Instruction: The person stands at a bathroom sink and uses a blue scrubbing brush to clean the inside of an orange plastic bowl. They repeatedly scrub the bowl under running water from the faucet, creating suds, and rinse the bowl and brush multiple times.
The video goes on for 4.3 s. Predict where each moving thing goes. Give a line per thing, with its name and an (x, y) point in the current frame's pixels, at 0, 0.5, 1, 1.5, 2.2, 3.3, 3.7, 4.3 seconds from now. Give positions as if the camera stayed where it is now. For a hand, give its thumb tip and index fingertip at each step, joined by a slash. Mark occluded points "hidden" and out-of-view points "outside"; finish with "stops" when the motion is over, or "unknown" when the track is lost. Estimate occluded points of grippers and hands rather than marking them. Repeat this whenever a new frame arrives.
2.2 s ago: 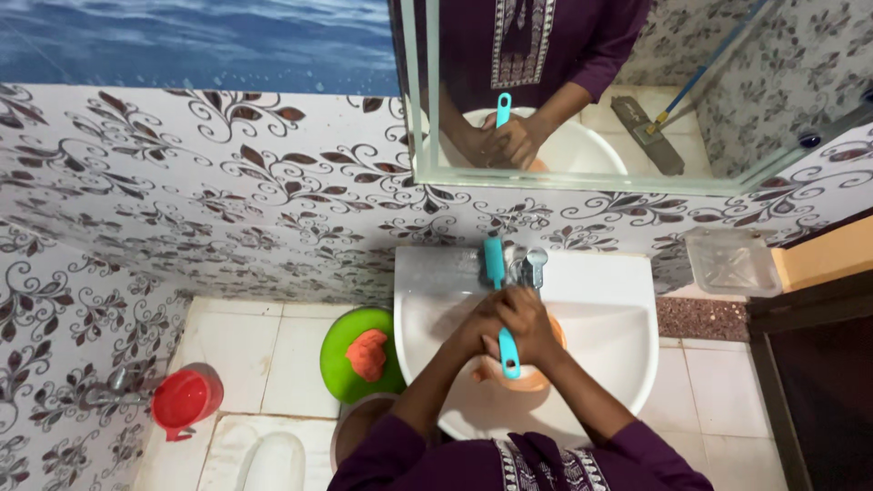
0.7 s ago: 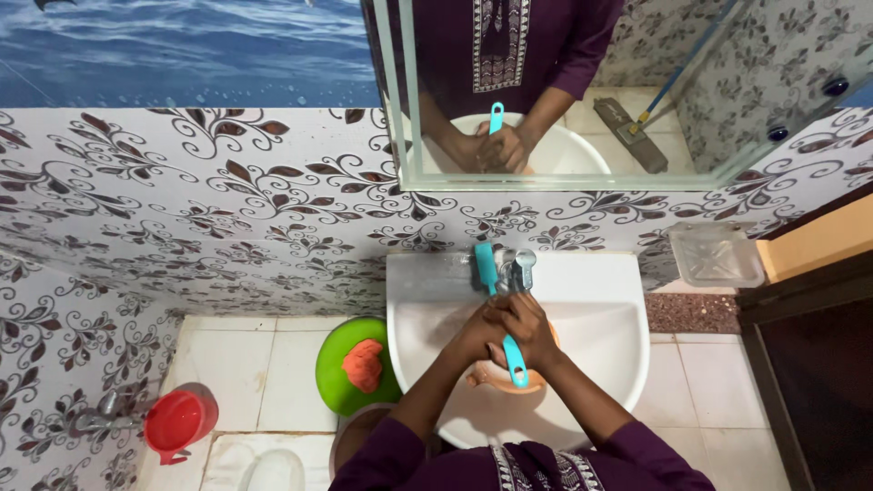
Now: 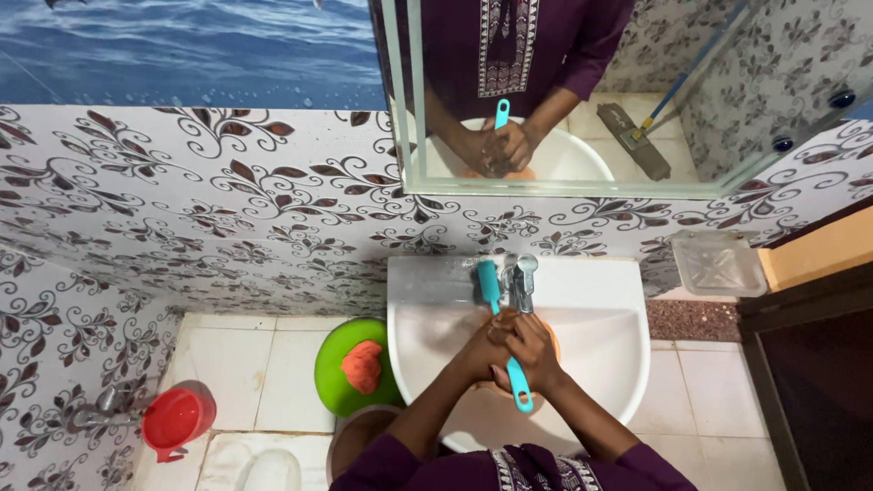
turquoise scrubbing brush: (506, 337) (504, 359) (504, 329) (506, 329) (507, 325) (502, 366) (504, 333) (504, 329)
right hand: (488, 366)/(494, 333) (487, 386)/(490, 354) (487, 361)/(492, 327) (490, 359)/(494, 325) (491, 356)/(495, 322) (487, 394)/(488, 359) (488, 366)/(494, 333) (491, 359)/(494, 324)

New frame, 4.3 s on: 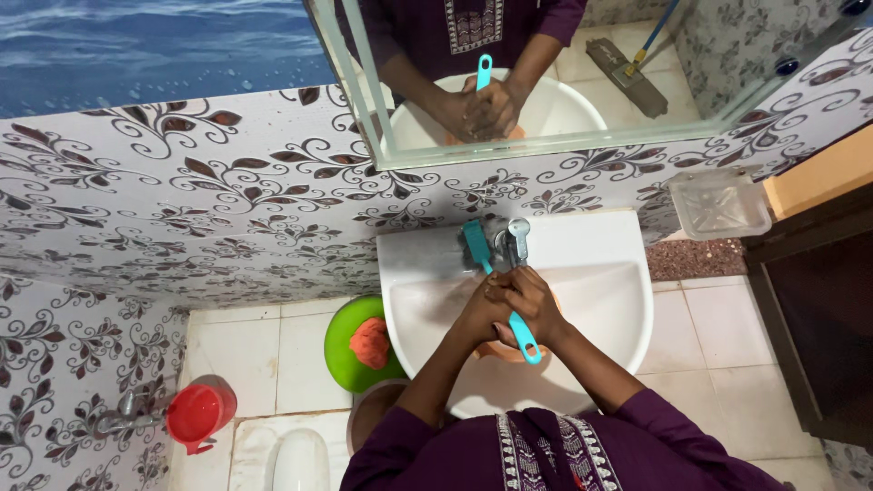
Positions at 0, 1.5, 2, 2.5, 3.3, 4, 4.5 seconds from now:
turquoise scrubbing brush: (502, 292) (505, 302) (496, 274) (503, 318) (502, 288) (532, 354) (542, 347)
left hand: (526, 325)/(526, 310) (528, 328)/(529, 305) (522, 301)/(521, 280) (527, 344)/(531, 328) (525, 316)/(529, 295) (561, 384)/(558, 373) (572, 366)/(565, 350)
right hand: (490, 325)/(491, 290) (491, 336)/(494, 301) (488, 314)/(484, 279) (490, 354)/(491, 314) (492, 326)/(491, 291) (523, 386)/(518, 352) (543, 380)/(543, 351)

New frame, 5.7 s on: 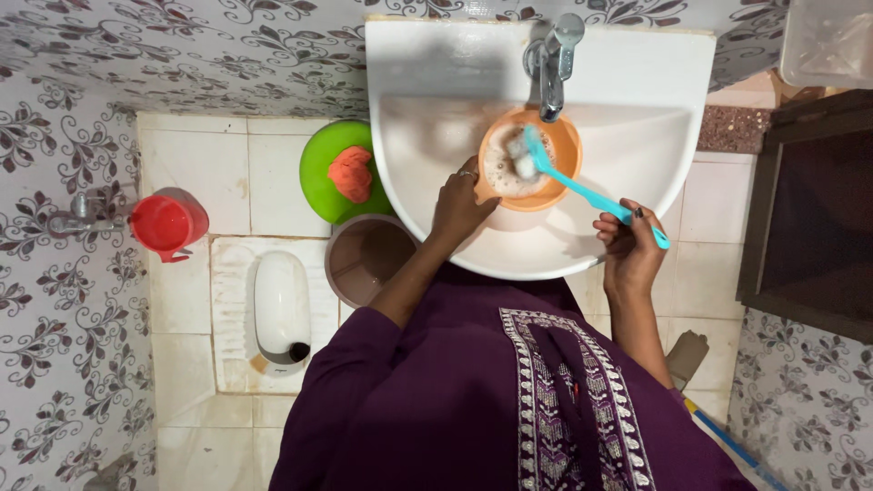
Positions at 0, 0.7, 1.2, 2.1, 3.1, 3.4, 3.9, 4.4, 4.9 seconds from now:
turquoise scrubbing brush: (589, 195) (565, 183) (577, 180) (575, 188) (606, 181) (573, 175) (578, 185) (606, 185) (555, 115)
left hand: (500, 202)/(482, 155) (502, 205)/(485, 161) (500, 208)/(483, 181) (502, 204)/(478, 182) (503, 207)/(480, 186) (502, 210)/(480, 187) (501, 210)/(480, 184) (487, 194)/(466, 141) (518, 159)/(519, 115)
right hand: (637, 213)/(623, 203) (612, 185)/(599, 182) (647, 169)/(622, 182) (619, 186)/(606, 185) (664, 188)/(642, 186) (630, 178)/(608, 178) (640, 166)/(619, 182) (693, 177)/(660, 199) (544, 174)/(575, 143)

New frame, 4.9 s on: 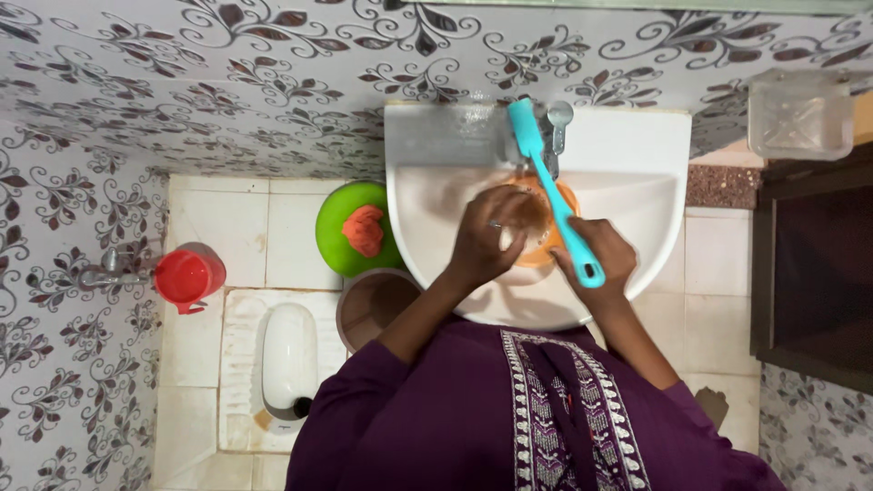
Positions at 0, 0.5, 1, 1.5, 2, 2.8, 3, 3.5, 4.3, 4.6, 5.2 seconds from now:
turquoise scrubbing brush: (554, 195) (528, 189) (518, 209) (511, 196) (513, 198) (506, 179) (503, 168) (481, 168) (482, 185) (425, 171) (516, 191)
left hand: (521, 232)/(522, 194) (552, 217)/(543, 201) (536, 221)/(538, 204) (531, 216)/(532, 203) (533, 223)/(534, 210) (523, 210)/(525, 195) (517, 198)/(527, 188) (501, 195)/(509, 174) (501, 202)/(506, 185) (449, 193)/(450, 177) (530, 216)/(534, 203)
right hand: (546, 246)/(573, 219) (496, 229)/(524, 175) (493, 226)/(496, 201) (488, 214)/(490, 189) (488, 223)/(491, 194) (481, 210)/(489, 179) (477, 200)/(480, 169) (459, 207)/(461, 178) (466, 230)/(465, 201) (422, 222)/(412, 188) (495, 230)/(501, 200)

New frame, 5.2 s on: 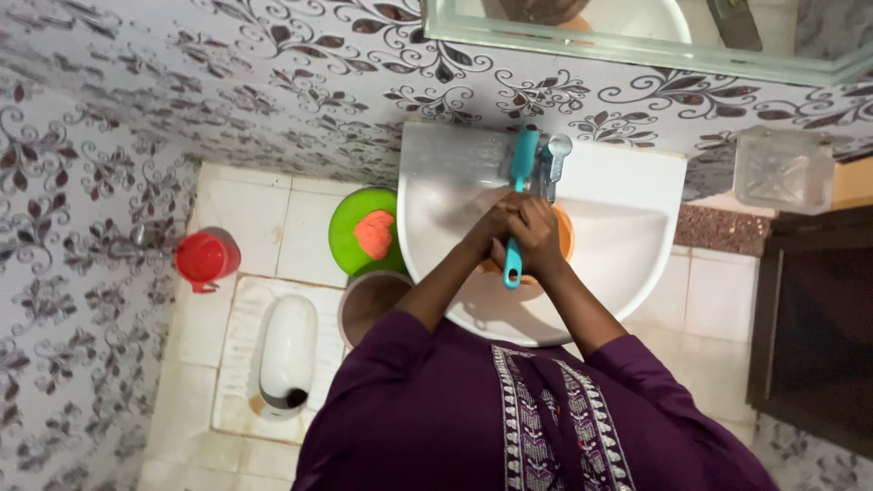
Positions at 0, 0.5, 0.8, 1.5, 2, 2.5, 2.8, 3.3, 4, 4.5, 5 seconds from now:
turquoise scrubbing brush: (518, 209) (539, 293) (582, 233) (591, 226) (630, 230) (589, 223) (670, 232) (622, 221) (635, 251) (568, 246) (566, 271)
left hand: (532, 235)/(536, 223) (545, 315)/(547, 304) (584, 254)/(588, 244) (597, 255)/(601, 242) (624, 266)/(629, 253) (594, 246)/(607, 237) (657, 272)/(669, 261) (617, 265)/(619, 253) (628, 279)/(635, 266) (574, 271)/(579, 255) (567, 287)/(566, 277)
right hand: (493, 241)/(501, 214) (511, 309)/(522, 284) (562, 254)/(573, 225) (578, 254)/(589, 230) (613, 253)/(626, 229) (578, 248)/(588, 223) (658, 252)/(671, 228) (602, 247)/(612, 223) (610, 271)/(624, 248) (552, 286)/(559, 259) (549, 298)/(557, 269)

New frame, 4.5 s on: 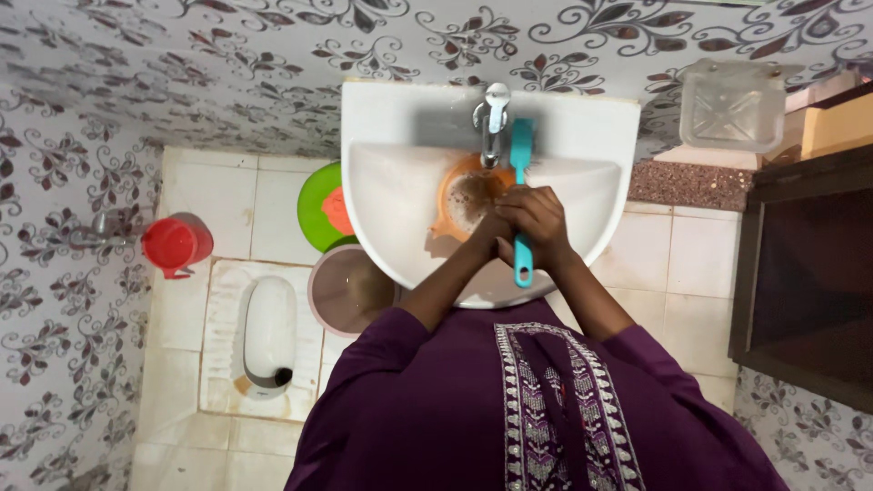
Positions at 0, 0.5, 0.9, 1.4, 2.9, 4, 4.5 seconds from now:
turquoise scrubbing brush: (521, 203) (522, 230) (527, 212) (533, 212) (534, 206) (544, 203) (556, 202)
left hand: (534, 232)/(539, 216) (528, 249)/(527, 238) (489, 226)/(464, 192) (494, 225)/(467, 199) (481, 206)/(470, 203) stops
right hand: (495, 240)/(502, 213) (496, 254)/(505, 225) (526, 229)/(537, 214) (533, 222)/(540, 209) (539, 216)/(547, 204) (552, 217)/(558, 207) (568, 215)/(573, 205)

